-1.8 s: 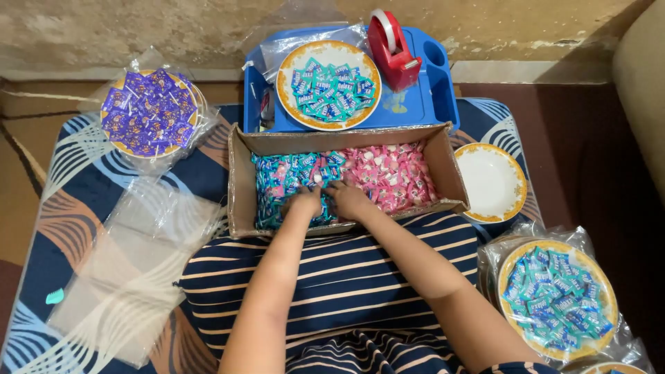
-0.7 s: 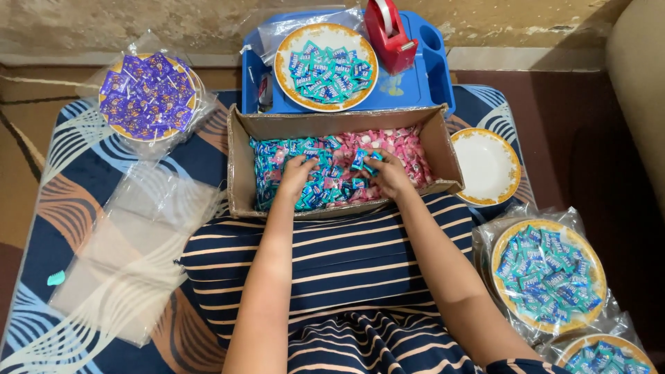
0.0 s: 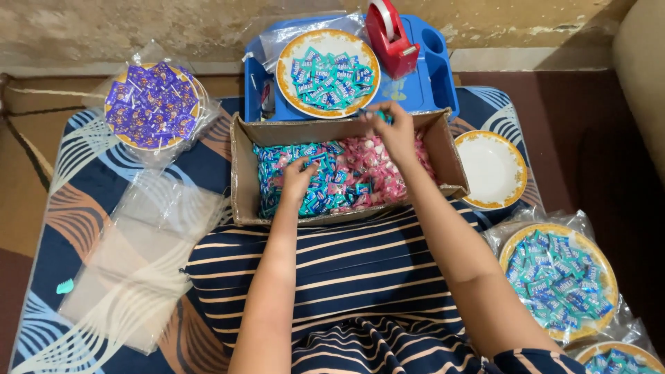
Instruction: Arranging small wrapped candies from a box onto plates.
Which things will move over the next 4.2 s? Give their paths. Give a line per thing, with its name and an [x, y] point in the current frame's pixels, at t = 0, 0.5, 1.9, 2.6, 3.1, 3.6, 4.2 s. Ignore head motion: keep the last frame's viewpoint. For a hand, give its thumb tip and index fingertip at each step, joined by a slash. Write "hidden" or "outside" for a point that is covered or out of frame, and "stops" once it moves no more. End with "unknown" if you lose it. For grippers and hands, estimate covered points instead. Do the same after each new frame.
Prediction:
small bunch of teal wrapped candies: [381, 116] [362, 94] [370, 93] [356, 77] [358, 70] [348, 78] hidden
teal wrapped candy: [310, 164] [308, 157] [313, 153] [308, 87] [307, 89] [309, 85] hidden
left hand: [315, 163]/[314, 158] [313, 161]/[308, 155] [314, 155]/[314, 147] [314, 93]/[316, 82] [313, 95]/[317, 83] [314, 92]/[309, 77] [319, 101]/[318, 88]
right hand: [360, 117]/[364, 108] [365, 100]/[362, 76] [369, 98]/[362, 90] [357, 90]/[355, 75] [356, 76]/[356, 64] [344, 91]/[337, 69] [334, 96]/[327, 83]

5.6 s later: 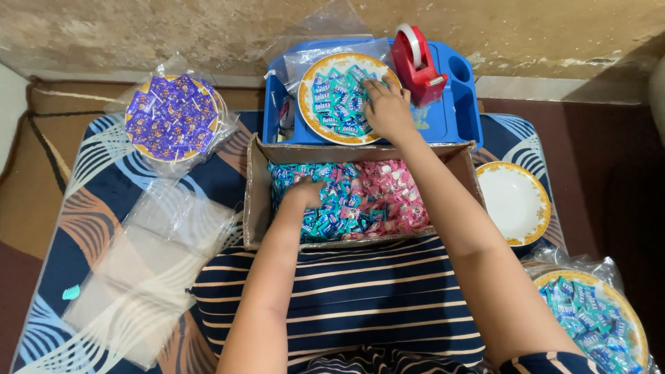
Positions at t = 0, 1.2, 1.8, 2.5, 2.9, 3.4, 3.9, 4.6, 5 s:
teal wrapped candy: hidden hidden hidden [369, 197] [369, 196] [376, 192] [376, 198] [370, 126] hidden
left hand: [316, 204]/[325, 187] [330, 227]/[327, 211] [308, 185]/[297, 176] [324, 185]/[322, 175] [328, 189]/[320, 176] [327, 182]/[321, 172] [327, 184]/[321, 173] [329, 187]/[319, 173] [333, 187]/[326, 175]
right hand: [367, 104]/[363, 83] [349, 209]/[332, 203] [322, 235]/[318, 223] [379, 191]/[375, 184] [374, 200]/[373, 185] [378, 195]/[381, 182] [384, 193]/[389, 174] [373, 126]/[377, 118] [361, 161]/[356, 157]

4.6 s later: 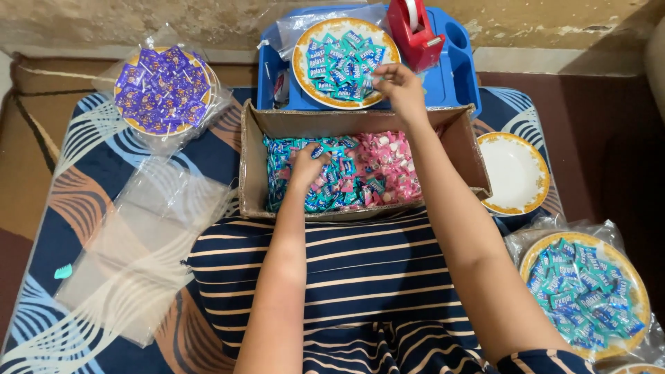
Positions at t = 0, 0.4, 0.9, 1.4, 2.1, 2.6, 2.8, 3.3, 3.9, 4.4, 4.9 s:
teal wrapped candy: [319, 153] [327, 150] [330, 142] [332, 84] hidden hidden hidden hidden hidden hidden hidden
teal wrapped candy: hidden hidden hidden hidden hidden [379, 162] [377, 159] [410, 118] [385, 95] hidden hidden
teal wrapped candy: hidden hidden hidden hidden hidden hidden [343, 166] [337, 158] [331, 153] [331, 131] [333, 69]
left hand: [328, 153]/[318, 142] [333, 153]/[325, 142] [325, 141]/[329, 133] [327, 88]/[332, 80] [340, 187]/[342, 168] [333, 191]/[340, 186] [336, 171]/[344, 160] [337, 163]/[338, 150] [334, 153]/[336, 147] [323, 126]/[326, 122] [325, 67]/[330, 67]
right hand: [373, 81]/[377, 72] [361, 118]/[356, 114] [376, 95]/[374, 85] [386, 133]/[386, 128] [363, 190]/[359, 171] [380, 170]/[375, 161] [380, 159]/[380, 151] [394, 123]/[399, 112] [394, 91]/[381, 91] [366, 172]/[361, 156] [365, 168]/[363, 157]

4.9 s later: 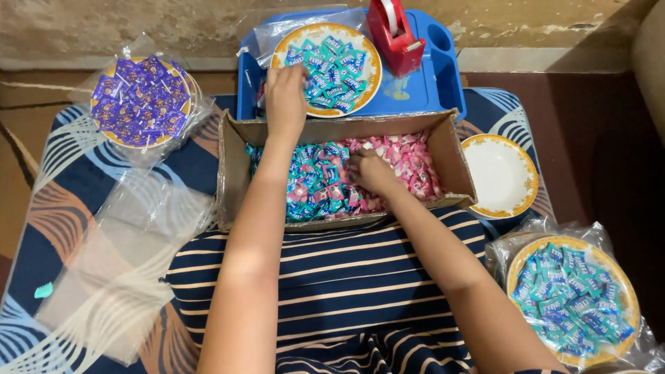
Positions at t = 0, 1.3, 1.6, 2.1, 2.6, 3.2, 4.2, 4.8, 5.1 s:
teal wrapped candy: hidden hidden hidden hidden [343, 168] [369, 100] hidden hidden hidden
teal wrapped candy: hidden hidden hidden hidden [314, 170] [333, 149] hidden hidden hidden
left hand: [302, 77]/[307, 77] [318, 204]/[319, 174] [315, 210]/[319, 193] [314, 167]/[313, 158] [311, 163]/[310, 168] [331, 155]/[332, 142] [326, 192]/[327, 173] [319, 191]/[323, 178] [319, 174]/[327, 174]
right hand: [351, 176]/[348, 165] [375, 86]/[374, 81] [360, 140]/[356, 138] [338, 191]/[334, 177] [347, 171]/[344, 161] [379, 87]/[385, 66] [345, 191]/[341, 183] [344, 202]/[338, 195] [346, 187]/[340, 179]

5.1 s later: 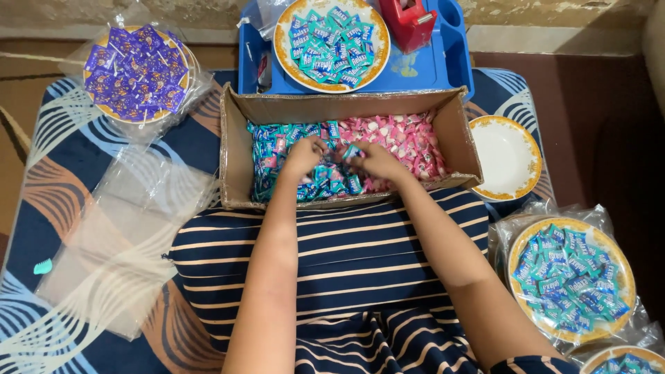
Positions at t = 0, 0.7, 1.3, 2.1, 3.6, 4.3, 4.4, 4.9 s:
teal wrapped candy: [351, 154] [359, 130] [383, 85] hidden hidden hidden hidden hidden
teal wrapped candy: hidden [314, 135] [320, 145] [319, 72] hidden hidden hidden hidden
left hand: [319, 153]/[328, 153] [320, 144]/[313, 127] [319, 144]/[311, 141] [312, 83]/[318, 76] [331, 84]/[335, 84] [326, 183]/[325, 179] [325, 179]/[328, 176] [320, 191]/[328, 180]
right hand: [348, 166]/[342, 158] [362, 134]/[361, 125] [389, 90]/[392, 85] [388, 67]/[390, 51] [358, 152]/[350, 149] [348, 180]/[346, 173] [347, 175]/[347, 170] [356, 152]/[349, 150]

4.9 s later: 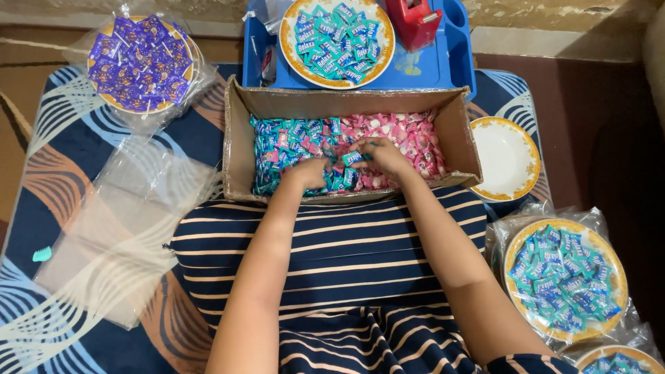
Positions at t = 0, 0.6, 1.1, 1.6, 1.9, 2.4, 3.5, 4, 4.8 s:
teal wrapped candy: [352, 159] [352, 145] [364, 107] [371, 52] [374, 47] [376, 47] hidden hidden hidden
teal wrapped candy: hidden hidden [320, 131] [315, 127] [313, 98] [316, 54] hidden hidden hidden
teal wrapped candy: hidden hidden hidden hidden hidden hidden hidden [358, 167] [356, 140]
teal wrapped candy: hidden hidden hidden hidden hidden hidden hidden [326, 164] [328, 130]
left hand: [320, 187]/[329, 177] [323, 168]/[328, 157] [321, 135]/[322, 124] [322, 131]/[321, 122] [307, 102]/[303, 87] [314, 61]/[319, 48] [326, 183]/[329, 168] [329, 171]/[333, 166] [319, 134]/[321, 131]
right hand: [357, 149]/[351, 147] [353, 150]/[353, 139] [371, 114]/[373, 107] [395, 63]/[374, 47] [387, 52]/[380, 31] [391, 69]/[381, 44] [345, 189]/[338, 179] [352, 176]/[348, 172] [367, 142]/[364, 140]

